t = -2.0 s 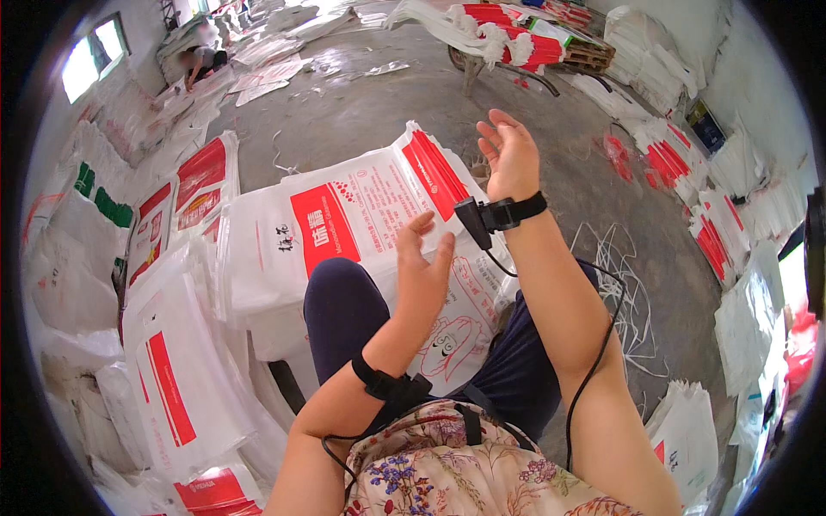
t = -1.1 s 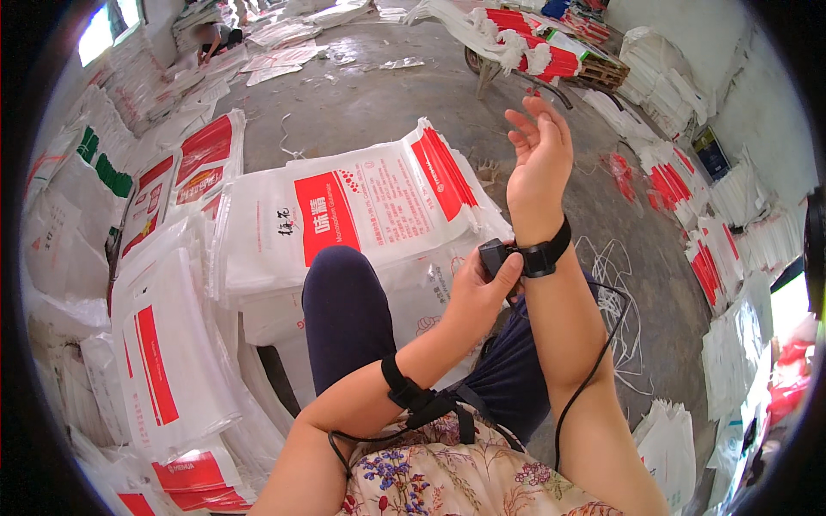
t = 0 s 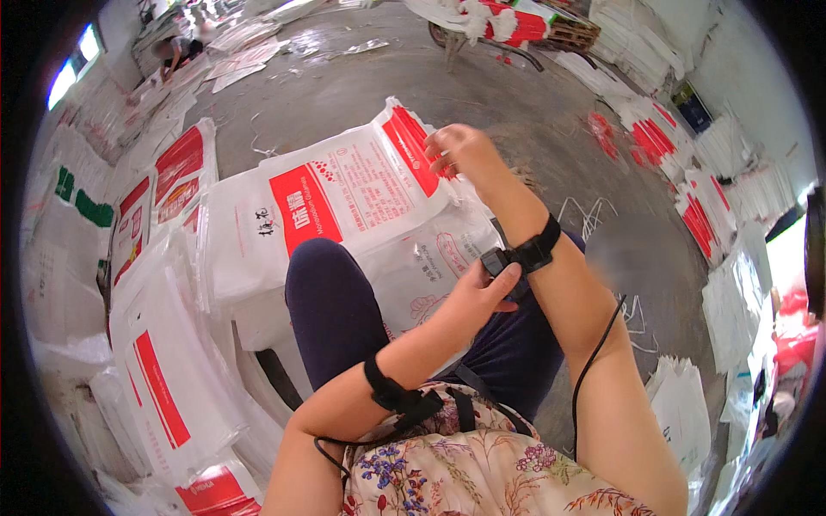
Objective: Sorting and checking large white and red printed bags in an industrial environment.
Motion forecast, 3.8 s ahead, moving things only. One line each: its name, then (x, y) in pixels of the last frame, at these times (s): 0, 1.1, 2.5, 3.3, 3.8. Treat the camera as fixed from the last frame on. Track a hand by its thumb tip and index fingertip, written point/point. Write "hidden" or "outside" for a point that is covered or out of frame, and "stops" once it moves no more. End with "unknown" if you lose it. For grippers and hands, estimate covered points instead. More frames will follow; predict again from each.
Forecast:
black wrist camera with strap and cable: (400, 397) (221, 332) (271, 305) (286, 251) (308, 270)
left hand: (508, 267)/(506, 264) (245, 222)/(247, 218) (325, 152)/(333, 145) (366, 59)/(378, 52) (360, 122)/(368, 116)
right hand: (441, 136)/(432, 141) (373, 395)/(344, 395) (333, 380)/(326, 369) (330, 382)/(314, 376) (304, 286)/(310, 243)

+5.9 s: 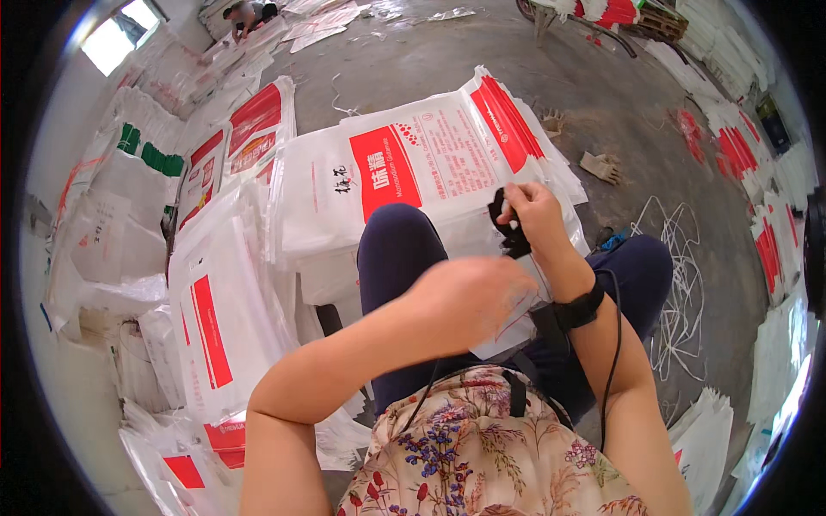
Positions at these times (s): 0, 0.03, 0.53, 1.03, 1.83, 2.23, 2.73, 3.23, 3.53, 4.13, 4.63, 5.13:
black wrist camera with strap and cable: (508, 226) (506, 225) (353, 128) (485, 213) (459, 211) (442, 199) (433, 197) (431, 228) (425, 235) (393, 276) (419, 286) (415, 285)
left hand: (501, 317)/(521, 298) (515, 332)/(535, 313) (577, 266)/(584, 247) (409, 175)/(432, 161) (451, 183)/(451, 142) (450, 162)/(425, 135) (482, 138)/(415, 82) (430, 88)/(409, 94) (479, 134)/(483, 100) (427, 106)/(421, 94) (473, 189)/(478, 172) (456, 202)/(454, 197)
right hand: (506, 185)/(503, 197) (503, 183)/(500, 195) (355, 42)/(334, 69) (496, 165)/(491, 169) (462, 168)/(464, 170) (448, 179)/(446, 186) (440, 194)/(440, 197) (433, 225)/(432, 216) (426, 230)/(424, 226) (399, 291)/(404, 275) (409, 266)/(409, 262) (386, 264)/(402, 274)

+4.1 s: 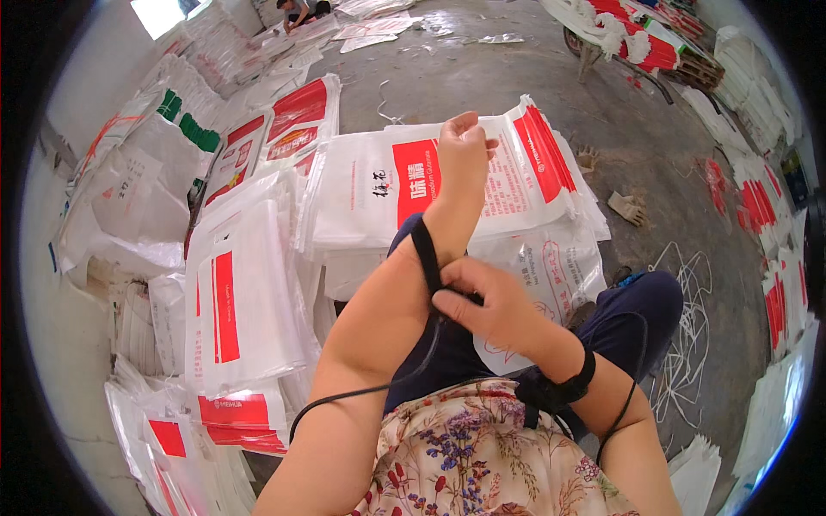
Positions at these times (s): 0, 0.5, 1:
black wrist camera with strap and cable: (436, 281) (456, 295) (452, 293)
left hand: (485, 131)/(479, 118) (512, 214)/(519, 199) (493, 225)/(491, 220)
right hand: (440, 296)/(446, 282) (451, 275)/(449, 271) (431, 269)/(441, 282)

